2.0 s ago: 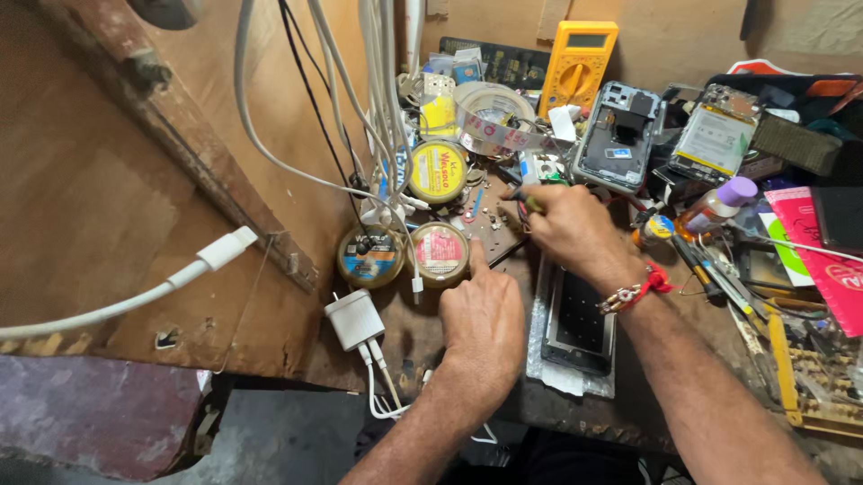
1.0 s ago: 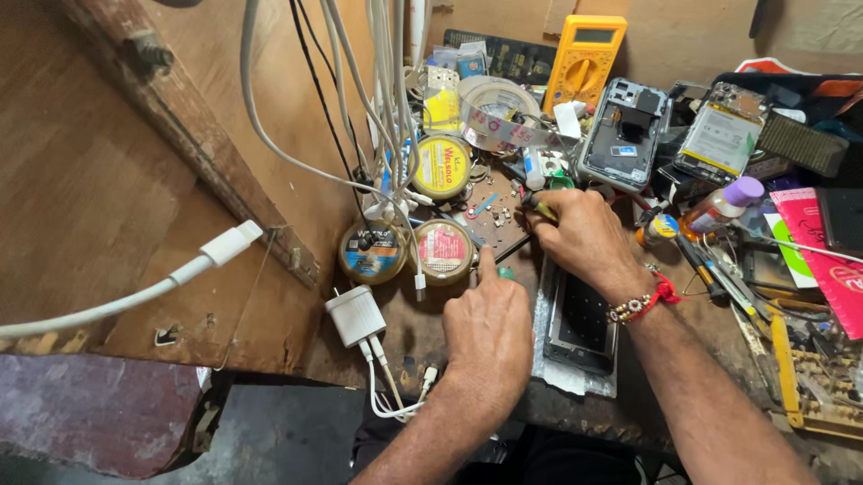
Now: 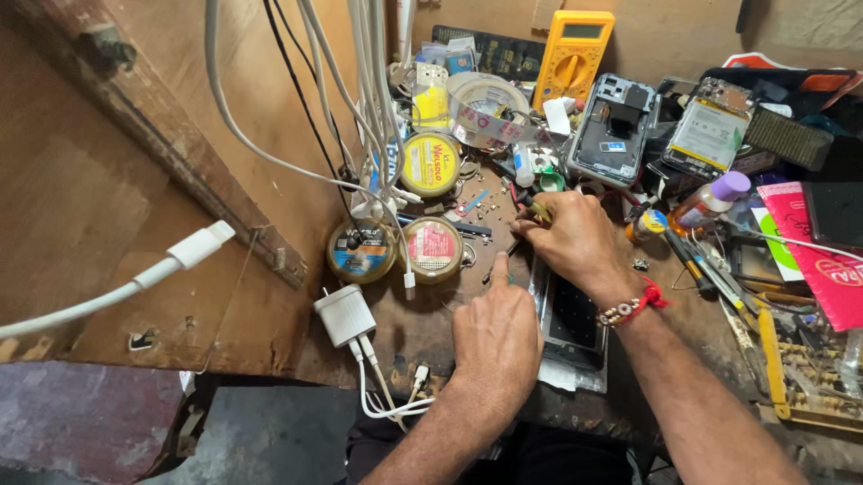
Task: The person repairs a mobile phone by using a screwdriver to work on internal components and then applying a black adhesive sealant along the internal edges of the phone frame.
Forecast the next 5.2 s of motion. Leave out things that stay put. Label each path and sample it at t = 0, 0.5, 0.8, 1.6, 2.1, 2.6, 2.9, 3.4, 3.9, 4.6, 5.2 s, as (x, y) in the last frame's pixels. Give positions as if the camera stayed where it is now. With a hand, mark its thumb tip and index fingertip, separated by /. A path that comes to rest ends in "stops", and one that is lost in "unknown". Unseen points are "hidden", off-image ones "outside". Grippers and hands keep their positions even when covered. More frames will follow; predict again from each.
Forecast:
small yellow screwdriver with black cap: (539, 213) (567, 212) (620, 237) (649, 318) (665, 316) (674, 310) (650, 323) (657, 300) (673, 284) (648, 307) (640, 300)
left hand: (519, 321)/(511, 325) (539, 281)/(522, 279) (568, 220)/(577, 211) (608, 361)/(560, 298) (558, 336)/(532, 299) (528, 323)/(525, 298) (558, 334)/(563, 308) (604, 304)/(590, 269) (615, 289)/(594, 258) (592, 289)/(567, 277) (603, 277)/(563, 280)
right hand: (518, 224)/(525, 220) (549, 211)/(552, 208) (600, 230)/(602, 235) (639, 321)/(643, 317) (635, 323)/(653, 319) (650, 315)/(644, 314) (627, 328)/(623, 328) (633, 300)/(633, 302) (640, 291)/(646, 289) (618, 309)/(625, 311) (616, 300)/(631, 296)

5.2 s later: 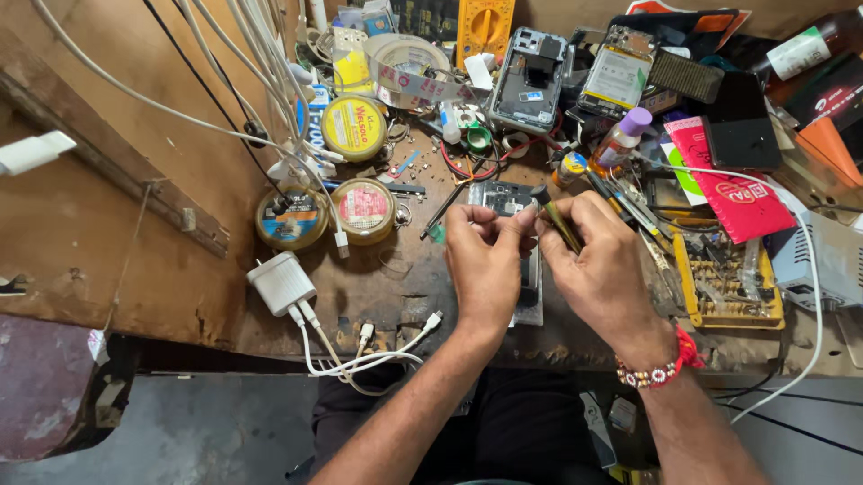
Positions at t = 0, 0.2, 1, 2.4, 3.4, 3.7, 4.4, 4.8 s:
small yellow screwdriver with black cap: (560, 222) (562, 220) (551, 256) (566, 243) (526, 248) (519, 247) (579, 208) (583, 245)
left hand: (528, 207)/(493, 216) (526, 205)/(498, 196) (511, 273)/(488, 226) (500, 288)/(464, 234) (491, 281)/(462, 236) (490, 282)/(461, 237) (489, 281)/(463, 237) (492, 280)/(471, 237)
right hand: (539, 226)/(552, 220) (544, 221)/(552, 216) (538, 260)/(544, 249) (552, 252)/(554, 248) (522, 259)/(525, 246) (518, 260)/(520, 246) (568, 222)/(564, 220) (567, 240)/(592, 223)

